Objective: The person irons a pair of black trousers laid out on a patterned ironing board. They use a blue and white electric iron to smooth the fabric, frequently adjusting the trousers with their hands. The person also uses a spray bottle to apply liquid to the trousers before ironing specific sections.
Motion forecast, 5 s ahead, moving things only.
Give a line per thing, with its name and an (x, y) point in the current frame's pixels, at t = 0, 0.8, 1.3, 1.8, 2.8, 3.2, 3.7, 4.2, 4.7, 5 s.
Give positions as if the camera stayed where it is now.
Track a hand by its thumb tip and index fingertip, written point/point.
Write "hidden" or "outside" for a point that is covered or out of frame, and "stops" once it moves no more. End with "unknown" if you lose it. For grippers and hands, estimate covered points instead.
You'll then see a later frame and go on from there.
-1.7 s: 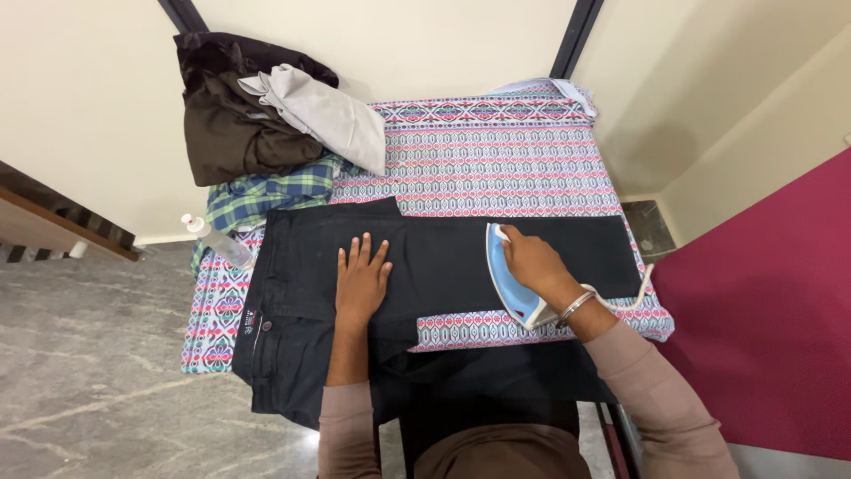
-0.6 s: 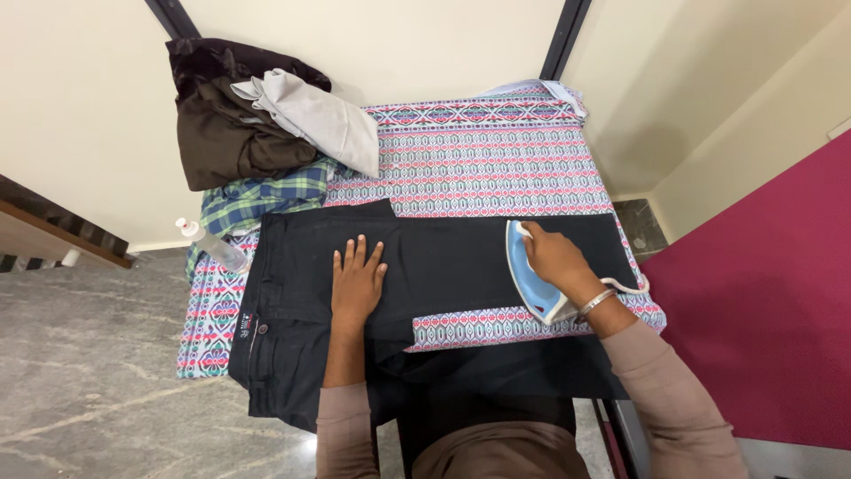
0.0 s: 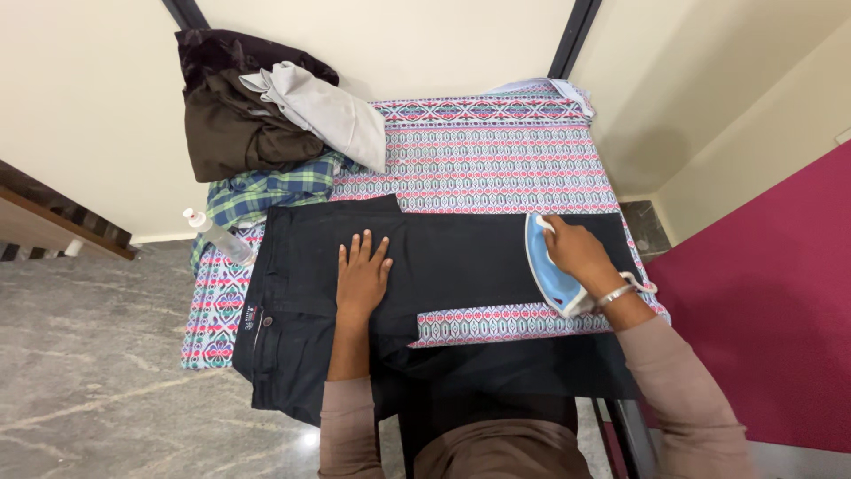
blue and white electric iron: (555, 267) (574, 266) (588, 262) (598, 266) (619, 263) (619, 257) (623, 261) (638, 275) (601, 250) (602, 263)
right hand: (542, 231)/(543, 218) (565, 233)/(565, 218) (578, 229)/(579, 214) (588, 232)/(587, 217) (615, 229)/(615, 214) (614, 221)/(614, 208) (617, 226)/(618, 212) (632, 237)/(633, 222) (598, 217)/(600, 203) (595, 224)/(597, 209)

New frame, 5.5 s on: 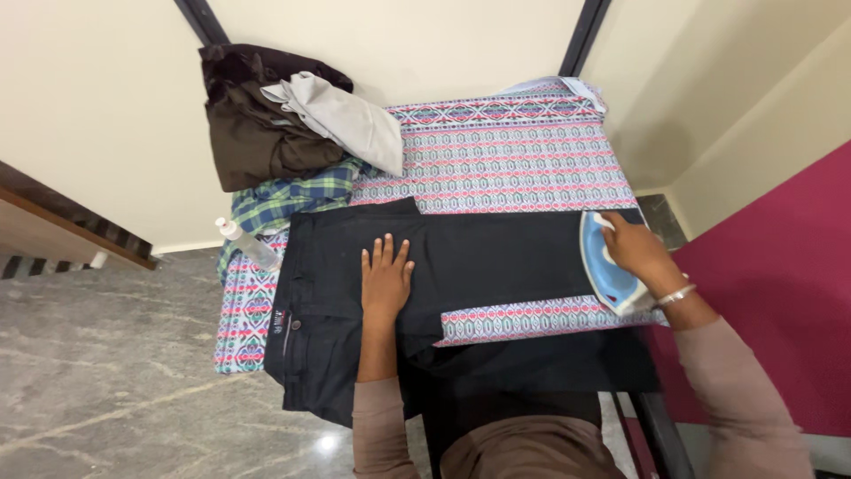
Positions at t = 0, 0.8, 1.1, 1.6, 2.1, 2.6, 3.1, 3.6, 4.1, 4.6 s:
blue and white electric iron: (610, 265) (579, 255) (573, 271) (558, 281) (542, 278) (521, 270) (507, 270) (486, 261) (468, 261) (449, 268)
right hand: (601, 231)/(603, 215) (574, 224)/(574, 209) (565, 238)/(564, 223) (549, 246)/(547, 230) (532, 245)/(529, 228) (512, 242)/(508, 225) (495, 239)/(491, 222) (475, 229)/(474, 216) (456, 230)/(456, 217) (435, 236)/(435, 224)

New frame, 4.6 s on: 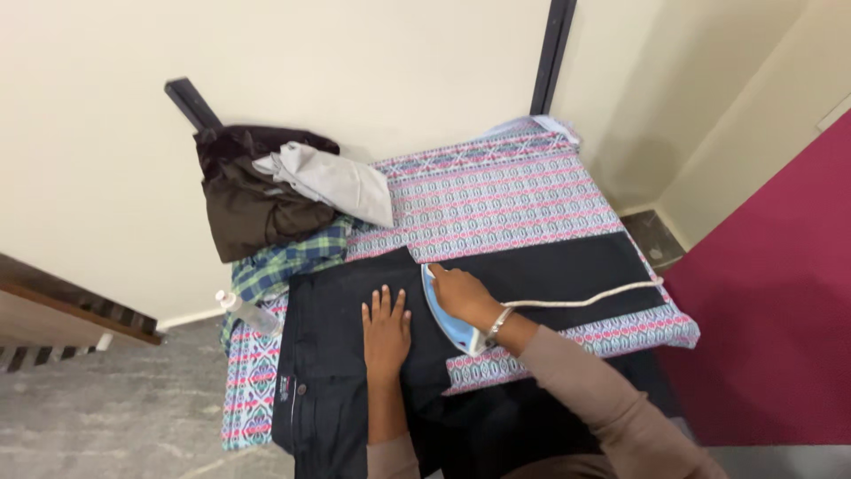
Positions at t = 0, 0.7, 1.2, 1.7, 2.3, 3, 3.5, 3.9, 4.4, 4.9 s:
blue and white electric iron: (449, 310) (432, 312) (412, 309) (400, 318) (465, 305) (452, 305) (447, 319) (446, 309) (465, 298) (491, 307)
left hand: (406, 309)/(398, 286) (363, 306)/(352, 295) (359, 314)/(346, 305) stops
right hand: (434, 280)/(433, 268) (413, 286)/(409, 272) (393, 283)/(389, 271) (378, 290)/(376, 280) (447, 278)/(443, 263) (433, 272)/(432, 260) (431, 291)/(431, 276) (431, 280)/(432, 268) (447, 270)/(446, 258) (471, 284)/(467, 265)

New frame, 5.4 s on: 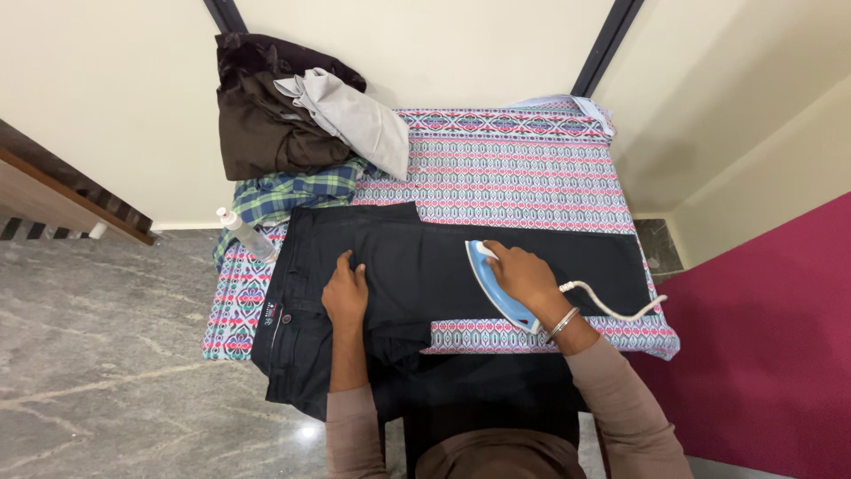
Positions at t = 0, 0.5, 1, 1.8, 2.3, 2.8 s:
blue and white electric iron: (501, 287) (519, 282) (531, 279) (568, 280) (601, 277) (611, 265)
right hand: (488, 260)/(487, 241) (506, 253)/(505, 235) (520, 250)/(522, 232) (562, 248)/(564, 231) (599, 244)/(604, 229) (612, 236)/(618, 226)

